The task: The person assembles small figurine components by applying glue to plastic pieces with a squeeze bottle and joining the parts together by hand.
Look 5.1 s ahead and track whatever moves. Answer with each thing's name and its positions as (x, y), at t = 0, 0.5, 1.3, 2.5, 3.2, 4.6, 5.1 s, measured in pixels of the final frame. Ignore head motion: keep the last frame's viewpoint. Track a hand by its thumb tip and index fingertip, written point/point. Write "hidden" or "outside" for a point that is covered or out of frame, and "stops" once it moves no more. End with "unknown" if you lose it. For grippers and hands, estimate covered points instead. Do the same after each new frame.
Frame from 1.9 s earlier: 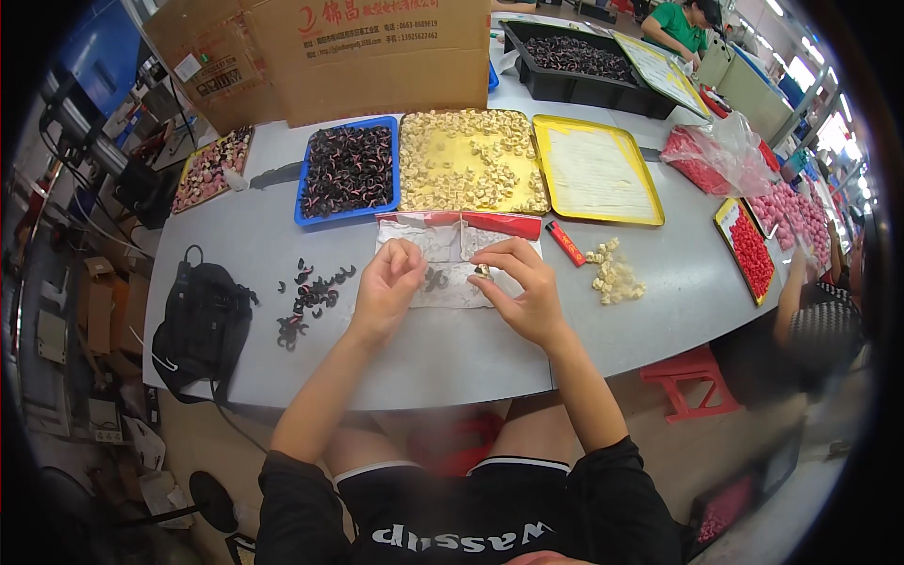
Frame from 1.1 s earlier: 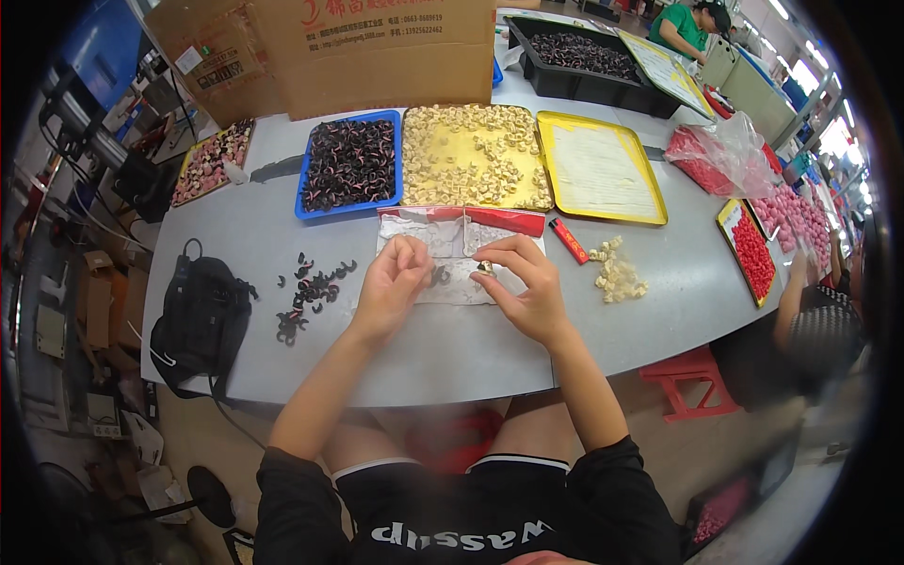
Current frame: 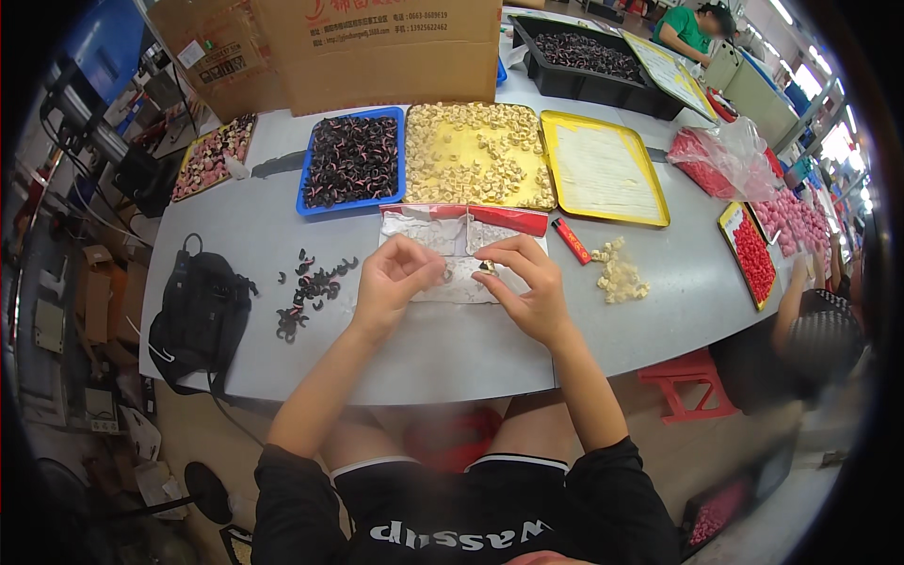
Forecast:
cream and black figurine head: (486, 267) (483, 272) (473, 292) (477, 293) (473, 299) (478, 319) (478, 319)
left hand: (438, 268)/(420, 263) (452, 284)/(455, 274) (465, 302)/(478, 283) (465, 301)/(483, 291) (469, 298)/(489, 291) (440, 281)/(440, 266) (436, 273)/(437, 267)
right hand: (482, 280)/(483, 256) (478, 284)/(477, 258) (478, 299)/(458, 276) (481, 299)/(469, 283) (476, 306)/(466, 287) (513, 300)/(520, 270) (517, 288)/(525, 257)

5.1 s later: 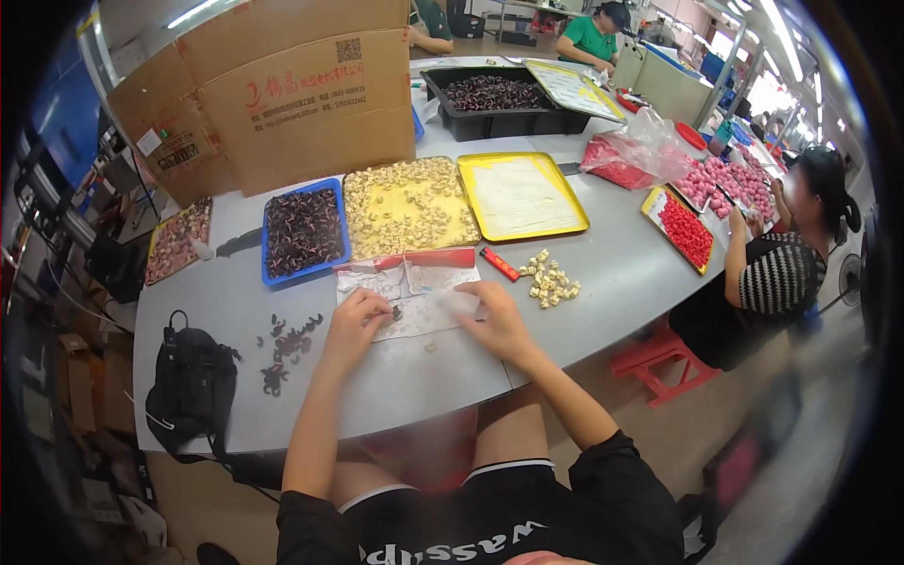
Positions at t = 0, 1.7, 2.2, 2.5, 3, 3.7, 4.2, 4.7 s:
white glue bottle with blue nozzle: (455, 302) (447, 269) (444, 272) (445, 272) (447, 269) (445, 270) (448, 270) (477, 239)
black curved plastic piece: (393, 312) (410, 321) (412, 321) (412, 322) (411, 321) (413, 322) (413, 322) (402, 314)
left hand: (388, 318)/(388, 312) (421, 331)/(395, 312) (417, 330)/(393, 315) (418, 331)/(392, 316) (418, 329)/(384, 323) (424, 333)/(387, 327) (425, 331)/(386, 327) (412, 322)/(378, 311)
right hand: (460, 316)/(461, 287) (454, 253)/(442, 265) (451, 256)/(441, 267) (451, 257)/(441, 269) (454, 253)/(444, 266) (451, 255)/(442, 267) (455, 252)/(445, 264) (476, 235)/(474, 235)

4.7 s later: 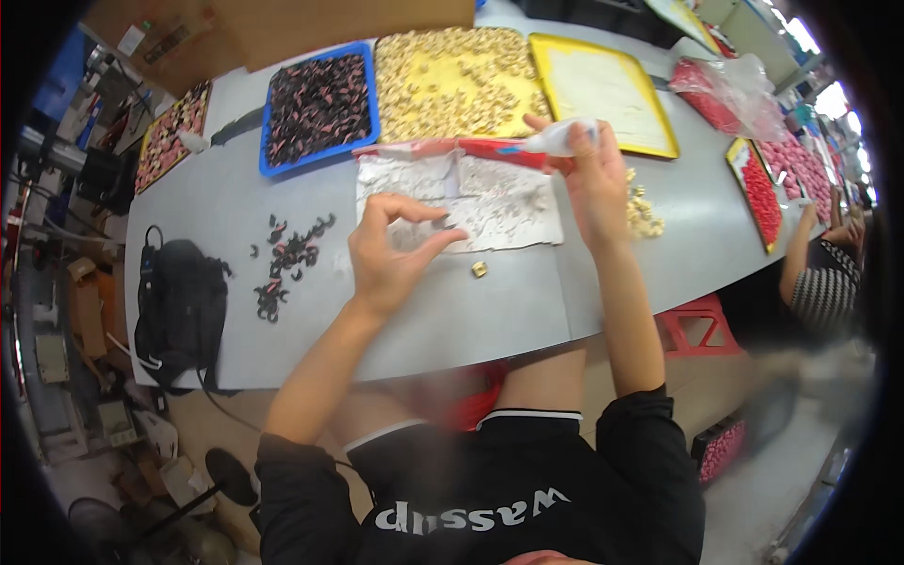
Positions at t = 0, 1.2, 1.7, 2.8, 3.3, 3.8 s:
white glue bottle with blue nozzle: (564, 137) (508, 221) stops
black curved plastic piece: (445, 223) (425, 216) (430, 216) (439, 225) (449, 241) (469, 267)
cream plastic figurine piece: hidden hidden (626, 200) (461, 214) (460, 240) (478, 265)
left hand: (456, 234)/(413, 217) (437, 222)/(408, 206) (440, 225)/(411, 204) (456, 235)/(418, 219) (463, 252)/(426, 235) (470, 273)/(446, 237)
right hand: (563, 132)/(556, 130) (617, 242)/(622, 230) (623, 208)/(627, 198) (470, 220)/(465, 205) (466, 244)/(467, 225) (484, 268)/(480, 217)

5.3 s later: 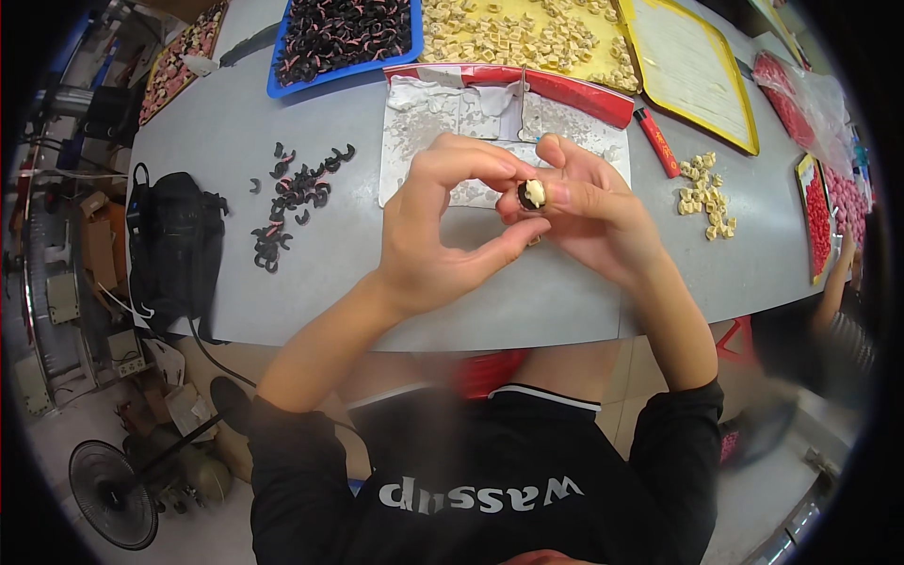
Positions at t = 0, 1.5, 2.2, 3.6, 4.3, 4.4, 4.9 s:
black curved plastic piece: (524, 196) (604, 184) hidden (559, 243) stops
cream plastic figurine piece: (535, 192) (608, 182) hidden (562, 242) stops
left hand: (537, 225)/(507, 167) (442, 113)/(444, 100) (456, 137)/(460, 127) (447, 134)/(421, 146) (448, 132)/(422, 148) (447, 133)/(421, 150) (450, 141)/(428, 153)
right hand: (558, 189)/(555, 165) (611, 197)/(612, 166) (568, 260)/(571, 247) (581, 258)/(592, 235) (589, 258)/(597, 235) stops

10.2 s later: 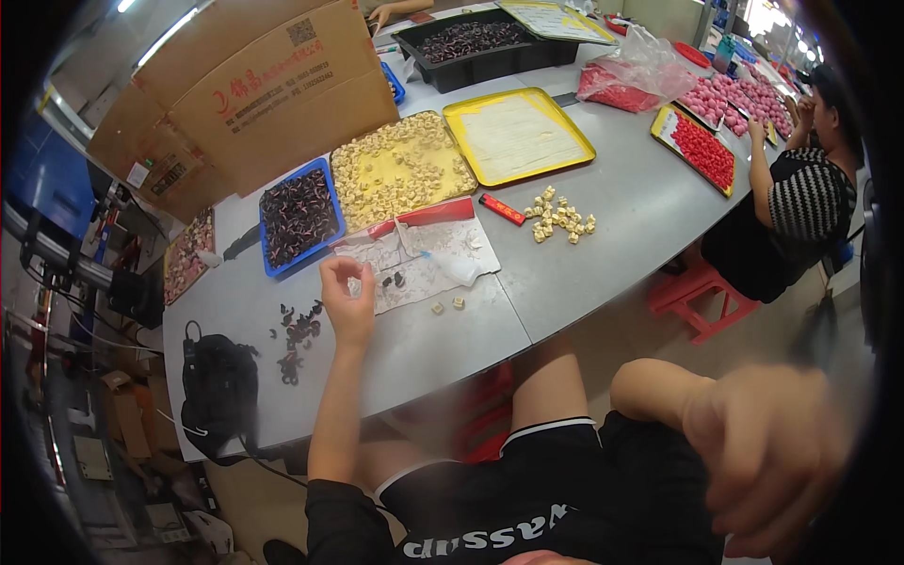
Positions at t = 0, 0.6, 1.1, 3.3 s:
left hand: (370, 268)/(353, 267) (370, 273)/(352, 272) (372, 271)/(358, 276) (379, 272)/(367, 281)
right hand: (744, 555)/(751, 538) outside (655, 553)/(649, 548) (500, 235)/(495, 233)

